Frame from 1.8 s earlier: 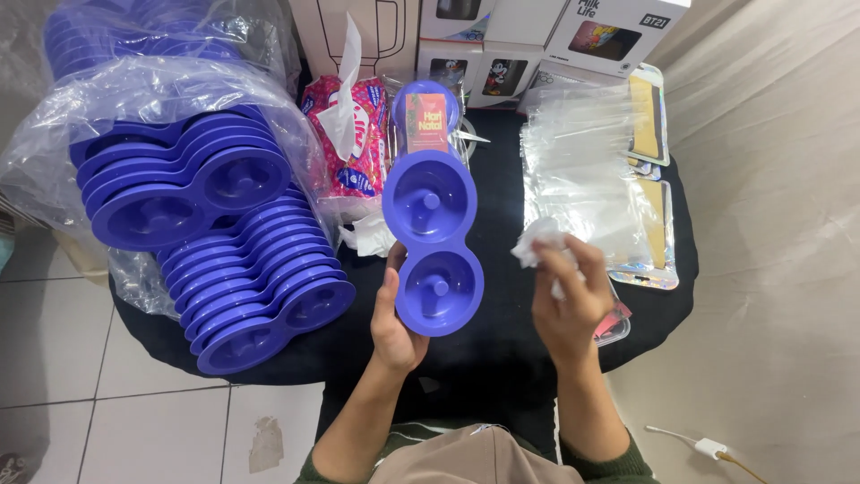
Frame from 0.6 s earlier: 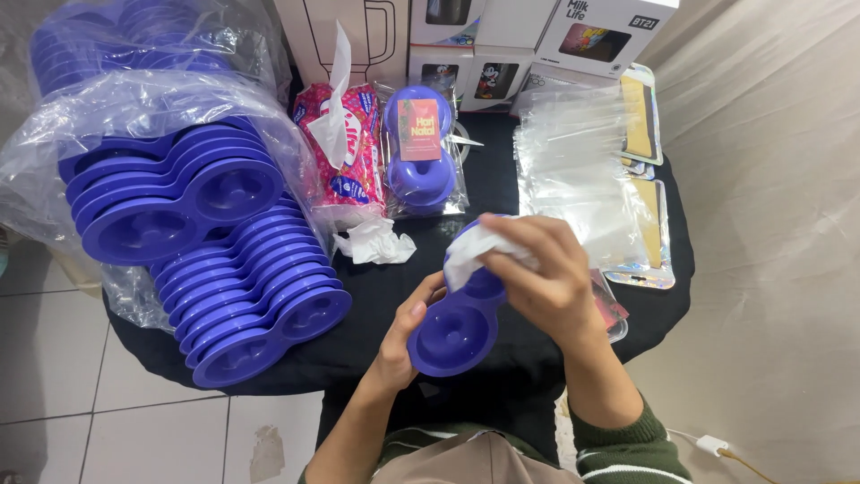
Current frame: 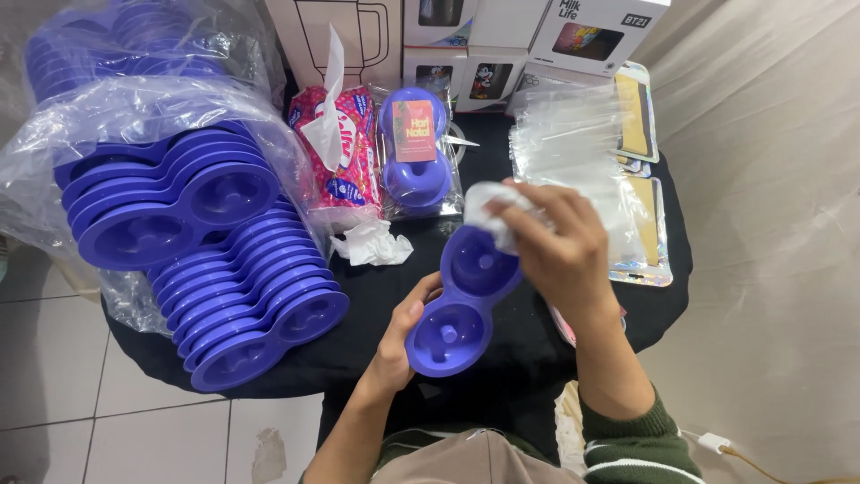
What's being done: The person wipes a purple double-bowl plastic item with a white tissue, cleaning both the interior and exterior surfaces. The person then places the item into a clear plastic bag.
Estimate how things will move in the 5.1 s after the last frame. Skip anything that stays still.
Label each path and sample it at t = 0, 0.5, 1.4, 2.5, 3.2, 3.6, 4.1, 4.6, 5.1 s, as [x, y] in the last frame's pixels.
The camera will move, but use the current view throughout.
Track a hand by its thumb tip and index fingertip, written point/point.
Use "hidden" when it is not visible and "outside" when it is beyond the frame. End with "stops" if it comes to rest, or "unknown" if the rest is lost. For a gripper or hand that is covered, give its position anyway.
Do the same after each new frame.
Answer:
purple double-bowl plastic mold: [465, 298] [458, 289] [451, 289] [457, 308] [442, 302] [440, 303] [426, 301] [433, 297] [418, 279]
white wiping tissue: [497, 212] [483, 233] [483, 285] [545, 215] [478, 297] [464, 270] [468, 274] [454, 204] [455, 272]
left hand: [419, 306]/[461, 271] [415, 303]/[451, 262] [410, 303]/[442, 262] [433, 331]/[480, 295] [409, 311]/[461, 306] [401, 294]/[462, 304] [381, 297]/[450, 296] [394, 299]/[461, 286] [384, 282]/[428, 289]
right hand: [514, 208]/[500, 216] [491, 230]/[489, 243] [500, 288]/[487, 285] [555, 220]/[554, 213] [468, 311]/[471, 317] [467, 281]/[463, 284] [479, 279]/[471, 290] [450, 247]/[449, 214] [466, 290]/[441, 289]

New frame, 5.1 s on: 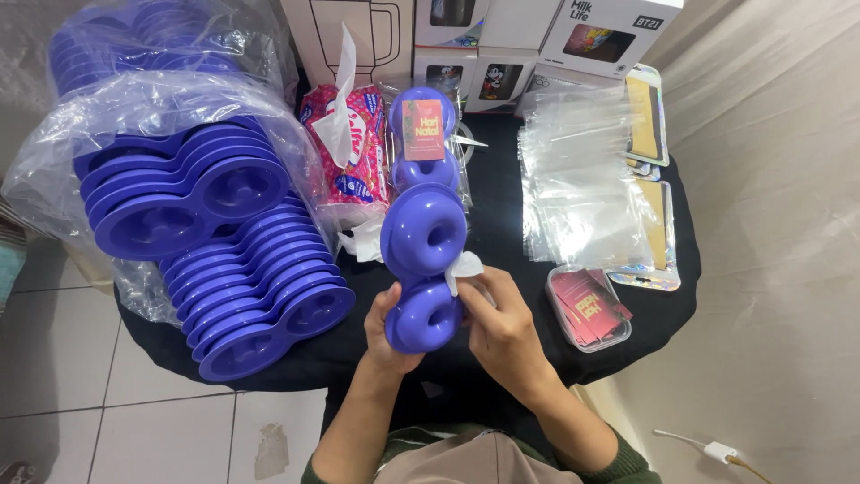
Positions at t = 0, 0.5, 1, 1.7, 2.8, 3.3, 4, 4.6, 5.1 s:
purple double-bowl plastic mold: [426, 276] [433, 270] [426, 276] [417, 264] [402, 272] [422, 278] [425, 275] [437, 296] [428, 299]
white wiping tissue: [464, 270] [431, 291] [459, 276] [455, 289] [453, 306] [462, 327] [438, 365] [386, 222] [365, 230]
left hand: [393, 279]/[436, 286] [379, 277]/[453, 275] [407, 300]/[439, 265] [406, 290]/[430, 238] [406, 301]/[421, 264] [423, 304]/[434, 267] [438, 310]/[403, 245] [442, 334]/[437, 265] [424, 339]/[421, 312]
right hand: [474, 288]/[449, 286] [418, 334]/[430, 304] [468, 287]/[456, 280] [469, 294]/[451, 297] [458, 330]/[439, 318] [470, 325]/[465, 326] [443, 363]/[441, 365] [403, 219]/[396, 213] [370, 238]/[357, 223]

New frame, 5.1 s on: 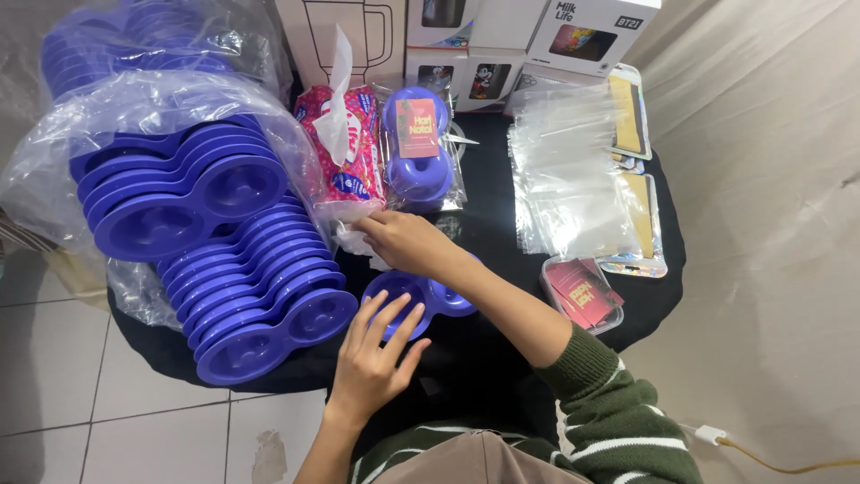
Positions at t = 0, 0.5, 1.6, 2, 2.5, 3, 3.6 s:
clear plastic bag: hidden hidden [577, 129] [597, 91] [583, 109] [540, 301] [504, 363]
left hand: [424, 335]/[421, 308] [418, 326]/[420, 306] [416, 332]/[415, 323] [423, 336]/[422, 324] [456, 301]/[419, 248] [500, 305]/[486, 292] [511, 337]/[498, 334]
right hand: [366, 239]/[352, 224] [457, 215]/[443, 204] [611, 111]/[615, 108] [662, 51]/[673, 50] [626, 113]/[647, 96] [570, 284]/[566, 226] [526, 304]/[514, 296]

